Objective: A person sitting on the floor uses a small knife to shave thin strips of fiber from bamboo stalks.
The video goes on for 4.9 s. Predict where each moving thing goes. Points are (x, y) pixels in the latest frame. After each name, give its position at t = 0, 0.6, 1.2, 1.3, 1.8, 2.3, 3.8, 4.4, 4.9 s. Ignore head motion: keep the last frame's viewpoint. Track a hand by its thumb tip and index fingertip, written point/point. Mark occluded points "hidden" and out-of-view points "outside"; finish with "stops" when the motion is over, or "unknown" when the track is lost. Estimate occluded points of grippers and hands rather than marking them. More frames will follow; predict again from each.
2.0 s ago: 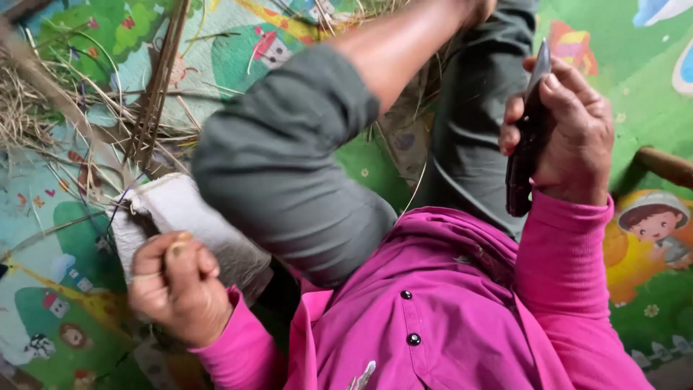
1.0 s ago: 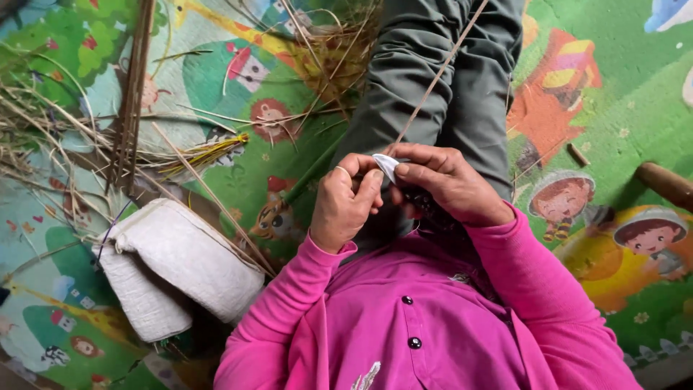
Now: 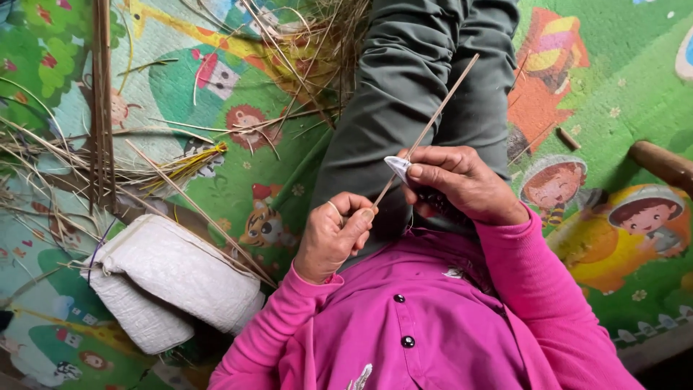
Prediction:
small knife with dark handle: (422, 188) (476, 137) (392, 213) (395, 211) (424, 188) (481, 146) (445, 184) (390, 212) (396, 221)
thin bamboo strip: (422, 134) (403, 169) (417, 128) (422, 129) (410, 153) (377, 149) (390, 160) (398, 138) (413, 144)
left hand: (370, 210)/(374, 213) (340, 240)/(342, 241) (360, 203)/(360, 203) (360, 204)/(360, 202) (352, 219)/(352, 218) (338, 228)/(339, 223) (342, 232)/(344, 227) (357, 207)/(360, 197) (361, 216)/(367, 199)
right hand: (415, 171)/(399, 174) (478, 100)/(463, 80) (382, 196)/(363, 188) (386, 192)/(367, 184) (414, 167)/(401, 169) (483, 107)/(466, 96) (433, 154)/(433, 98) (375, 191)/(361, 190) (385, 204)/(365, 198)

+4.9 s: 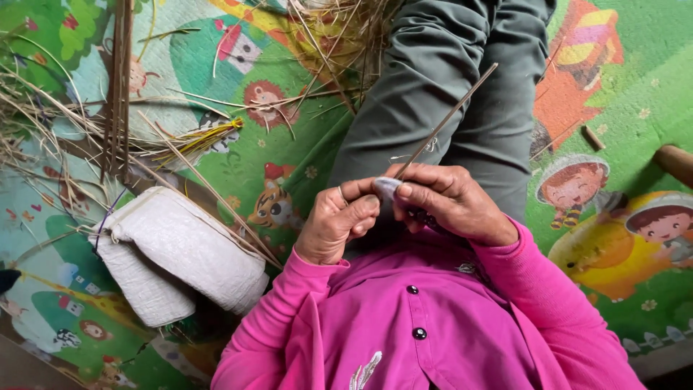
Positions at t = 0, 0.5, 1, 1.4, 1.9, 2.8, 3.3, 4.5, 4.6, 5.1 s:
small knife with dark handle: (414, 209) (417, 204) (434, 195) (423, 209) (443, 199) (422, 217) (449, 198) (413, 214) (414, 214) (439, 196)
thin bamboo strip: (437, 130) (435, 132) (433, 149) (440, 144) (440, 161) (433, 160) (430, 175) (420, 151) (420, 151) (421, 173)
left hand: (376, 201)/(383, 185) (377, 205)/(383, 187) (374, 216)/(381, 200) (378, 214)/(385, 197) (371, 224)/(380, 209) (387, 205)/(392, 212) (385, 217)/(390, 222) (386, 203)/(384, 198) (386, 203)/(385, 198) (383, 217)/(382, 215)
right hand: (403, 190)/(383, 183) (410, 187)/(391, 183) (427, 176)/(407, 175) (417, 188)/(397, 184) (437, 179)/(422, 185) (411, 202)/(391, 199) (442, 176)/(424, 178) (401, 198)/(379, 194) (404, 197)/(383, 193) (430, 180)/(417, 187)

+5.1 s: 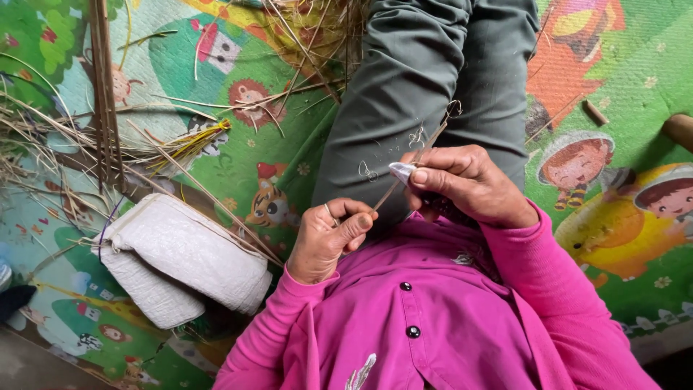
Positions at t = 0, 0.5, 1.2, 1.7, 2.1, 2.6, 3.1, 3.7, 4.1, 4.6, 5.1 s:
small knife with dark handle: (429, 192) (436, 184) (421, 198) (448, 176) (406, 205) (427, 187) (418, 190) (417, 180) (467, 158) (433, 164) (410, 191)
thin bamboo strip: (409, 168) (394, 149) (409, 163) (400, 141) (412, 144) (411, 158) (396, 139) (385, 164) (387, 137) (442, 102) (438, 102)
left hand: (374, 215)/(373, 213) (367, 200)/(367, 199) (374, 212)/(374, 210) (369, 196)/(368, 191) (378, 197)/(379, 190) (374, 208)/(374, 204) (365, 190)/(362, 186) (368, 184)/(365, 186) (360, 190)/(359, 187) (364, 203)/(366, 199) (371, 199)/(372, 198)
right hand: (418, 175)/(405, 183) (430, 167)/(410, 147) (411, 180)/(400, 190) (439, 156)/(420, 138) (394, 189)/(378, 189) (420, 166)/(404, 170) (411, 175)/(391, 155) (405, 156)/(393, 161) (464, 118)/(454, 96) (423, 142)/(407, 139) (400, 173)/(390, 183)

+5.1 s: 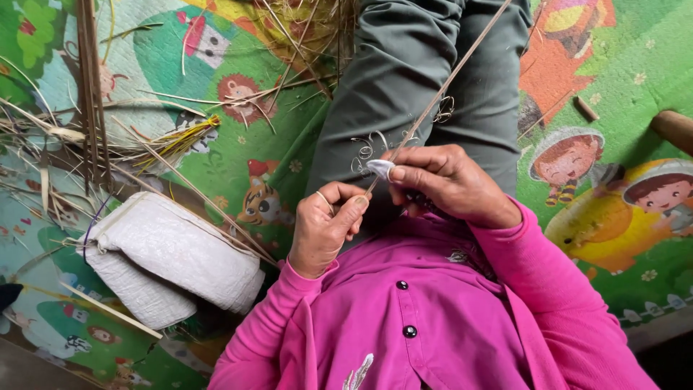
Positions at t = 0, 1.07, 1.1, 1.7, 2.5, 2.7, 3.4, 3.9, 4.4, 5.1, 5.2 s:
small knife with dark handle: (407, 191) (399, 188) (402, 185) (443, 147) (378, 192) (434, 127) (395, 190) (428, 138) (404, 165) (406, 158) (403, 156)
thin bamboo strip: (435, 100) (436, 94) (436, 94) (431, 106) (380, 92) (407, 96) (419, 84) (410, 98) (417, 54) stops
left hand: (367, 199)/(368, 197) (364, 185)/(362, 186) (364, 185)/(362, 186) (344, 213)/(345, 209) (343, 186)/(345, 178) (347, 199)/(349, 196) (365, 187)/(366, 182) (353, 206)/(355, 203) (360, 172)/(364, 169) (354, 178)/(357, 175) (355, 176)/(359, 173)
right hand: (397, 173)/(387, 182) (388, 169)/(375, 172) (391, 167)/(378, 171) (434, 117)/(423, 127) (365, 176)/(350, 178) (417, 93)/(400, 89) (384, 174)/(373, 177) (413, 109)/(403, 116) (394, 147)/(375, 137) (386, 141)/(386, 160) (386, 139)/(386, 158)

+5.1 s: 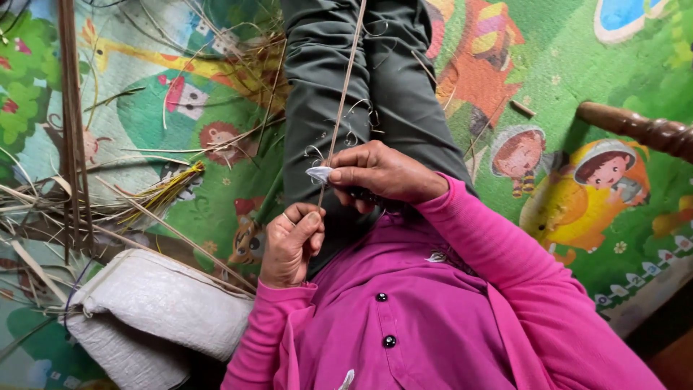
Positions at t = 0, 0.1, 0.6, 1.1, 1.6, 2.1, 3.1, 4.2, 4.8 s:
small knife with dark handle: (351, 186) (349, 186) (350, 195) (344, 203) (350, 190) (341, 219) (355, 189) (340, 215) (358, 163)
thin bamboo strip: (342, 103) (340, 104) (338, 103) (332, 113) (345, 127) (337, 126) (337, 137) (336, 138) (340, 146)
left hand: (317, 214)/(319, 211) (318, 213)/(322, 210) (319, 205)/(321, 204) (316, 202)/(318, 204) (322, 223)/(328, 223) (317, 221)/(316, 216) (320, 229)/(318, 224) (319, 232)/(320, 229) (312, 253)/(314, 251)
right hand: (331, 176)/(335, 191) (331, 174)/(335, 189) (333, 186)/(328, 194) (333, 195)/(317, 197) (340, 180)/(342, 194) (333, 210)/(308, 198) (341, 174)/(321, 164) (328, 204)/(322, 215) (343, 146)/(337, 153)

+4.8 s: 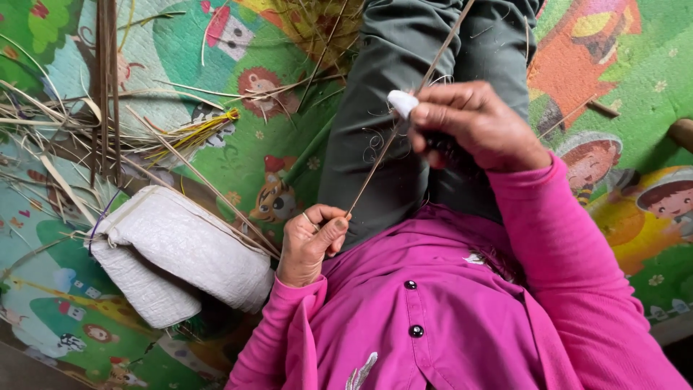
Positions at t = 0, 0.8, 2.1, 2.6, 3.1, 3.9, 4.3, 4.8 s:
small knife with dark handle: (431, 133) (382, 188) (406, 157) (547, 61) (551, 92) (526, 102) (532, 75) (395, 188)
thin bamboo strip: (409, 108) (406, 93) (401, 104) (391, 107) (415, 104) (467, 98) (419, 117) (418, 77)
left hand: (348, 218)/(348, 216) (351, 190)/(351, 190) (347, 210)/(350, 213) (264, 221)/(269, 214) unknown
right hand: (418, 110)/(408, 116) (370, 173)/(363, 184) (395, 136)/(388, 145) outside (575, 21)/(560, 8) (539, 46)/(516, 38) (545, 6)/outside (381, 167)/(363, 168)

